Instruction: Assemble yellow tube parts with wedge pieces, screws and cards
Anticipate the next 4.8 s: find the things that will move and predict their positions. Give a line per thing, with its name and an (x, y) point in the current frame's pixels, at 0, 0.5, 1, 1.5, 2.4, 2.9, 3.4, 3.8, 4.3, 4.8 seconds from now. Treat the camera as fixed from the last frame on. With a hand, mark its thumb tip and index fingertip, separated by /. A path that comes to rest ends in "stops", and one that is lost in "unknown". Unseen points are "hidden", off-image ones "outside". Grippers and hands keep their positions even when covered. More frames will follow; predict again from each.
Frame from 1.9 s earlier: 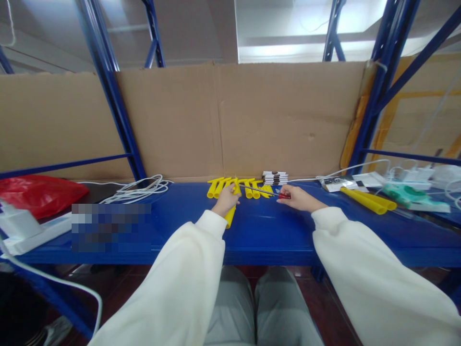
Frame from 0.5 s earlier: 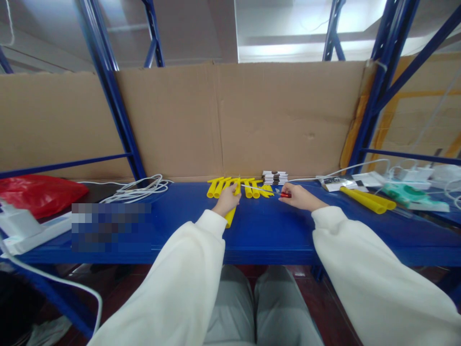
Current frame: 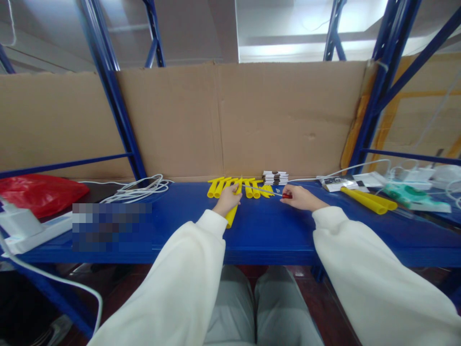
red-handled screwdriver: (273, 193) (278, 192) (285, 197) (291, 201) (293, 202) (293, 201) (292, 198) (292, 196) (301, 196) (301, 196)
yellow T-shaped tube handle with wedge: (234, 208) (236, 207) (238, 207) (242, 203) (246, 205) stops
left hand: (242, 194)/(240, 183) (246, 197)/(244, 188) (245, 198)/(243, 191) (247, 196)/(249, 188) (251, 198)/(252, 191) (244, 194)/(249, 190) stops
right hand: (281, 199)/(283, 198) (290, 195)/(289, 193) (300, 197)/(296, 196) (304, 200)/(298, 198) stops

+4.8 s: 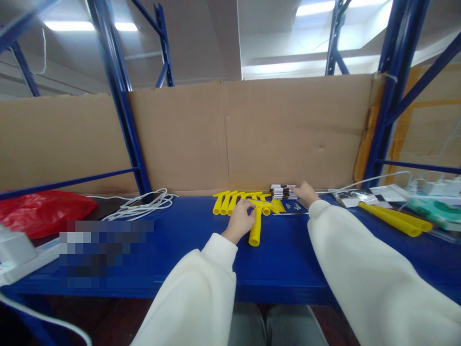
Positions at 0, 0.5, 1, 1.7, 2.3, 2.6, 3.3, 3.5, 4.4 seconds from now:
yellow T-shaped tube handle with wedge: (256, 225) (256, 225) (256, 225) (256, 225) (256, 225) (256, 225) (257, 226) (256, 224) (230, 202)
black and white card sleeve: (287, 186) (287, 186) (288, 188) (274, 182) (256, 187) (255, 187) (264, 182) (264, 182) (260, 200)
left hand: (251, 210)/(257, 209) (254, 211)/(260, 209) (255, 212)/(261, 210) (252, 204)/(255, 200) (251, 200)/(253, 197) (249, 197)/(250, 196) (260, 214)/(252, 209) (259, 214)/(254, 211) (227, 185)/(226, 196)
right hand: (287, 186)/(295, 186) (286, 185)/(292, 185) (289, 187)/(294, 186) (283, 182)/(286, 180) (271, 194)/(271, 188) (269, 190)/(266, 186) (275, 185)/(275, 188) (275, 185)/(275, 188) (271, 194)/(275, 197)

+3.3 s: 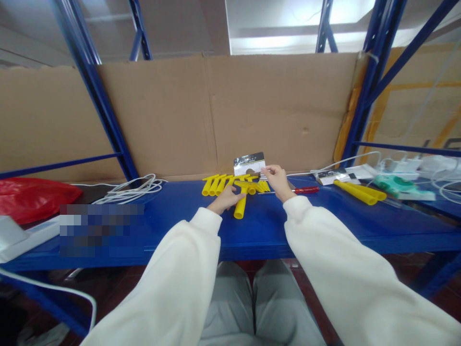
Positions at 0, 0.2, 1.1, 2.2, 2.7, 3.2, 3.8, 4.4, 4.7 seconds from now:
yellow T-shaped tube handle with wedge: (241, 202) (241, 201) (216, 181) (232, 186) (252, 191) (252, 192) (259, 193) stops
black and white card sleeve: (249, 164) (249, 164) (246, 181) (239, 184) (241, 182) (242, 180) (243, 176) (241, 176) (239, 179)
left hand: (245, 194)/(238, 189) (245, 194)/(240, 191) (214, 167)/(213, 177) (225, 174)/(227, 174) (233, 175)/(237, 176) (232, 174)/(230, 174) (230, 171)/(235, 174) (236, 180)/(235, 176) (235, 183)/(234, 177)
right hand: (260, 166)/(260, 170) (260, 166)/(260, 169) (256, 174)/(260, 178) (248, 175)/(253, 182) (251, 174)/(255, 179) (252, 175)/(255, 179) (256, 175)/(256, 177) (249, 178)/(254, 174) (245, 184)/(250, 176)

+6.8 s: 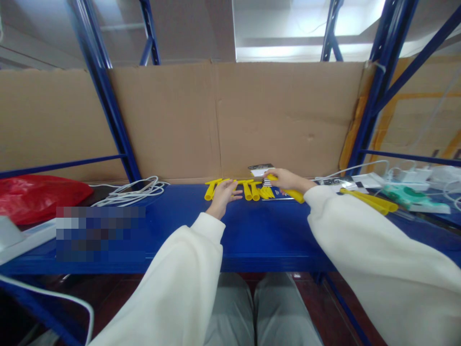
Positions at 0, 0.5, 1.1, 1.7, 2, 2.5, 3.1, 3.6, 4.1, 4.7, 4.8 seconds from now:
yellow T-shaped tube handle with wedge: (281, 185) (344, 191) (342, 196) (348, 197) (354, 199) stops
black and white card sleeve: (261, 169) (328, 176) (326, 188) (328, 188) stops
left hand: (237, 182)/(236, 179) (244, 188)/(245, 189) (245, 191)/(246, 190) (243, 191)/(245, 191) (242, 192)/(245, 191) (235, 189)/(237, 187) (232, 198)/(233, 193) (246, 200)/(247, 194) (256, 199)/(258, 195) stops
right hand: (271, 184)/(262, 178) (337, 187)/(328, 182) (336, 195)/(329, 190) unknown

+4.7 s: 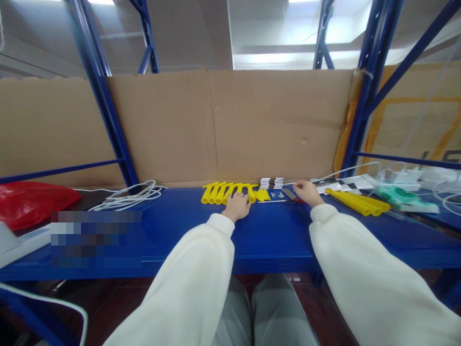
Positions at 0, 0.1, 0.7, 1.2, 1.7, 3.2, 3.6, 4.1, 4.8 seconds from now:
yellow T-shaped tube handle: (251, 193) (251, 193) (249, 193) (248, 196) (248, 201) (241, 199) (243, 197) (246, 201) (244, 203)
left hand: (250, 202)/(251, 196) (252, 202)/(253, 195) (251, 203)/(251, 197) (249, 205)/(248, 195) (249, 211)/(244, 198) (243, 204)/(242, 195) (242, 200)/(241, 194) (249, 202)/(246, 201) (248, 204)/(246, 199)
right hand: (295, 187)/(291, 189) (295, 187)/(291, 189) (294, 187)/(290, 189) (294, 187)/(290, 188) (294, 187)/(290, 188) (298, 197)/(291, 198) (301, 199)/(293, 198) (289, 196)/(292, 198) (286, 194)/(291, 190)

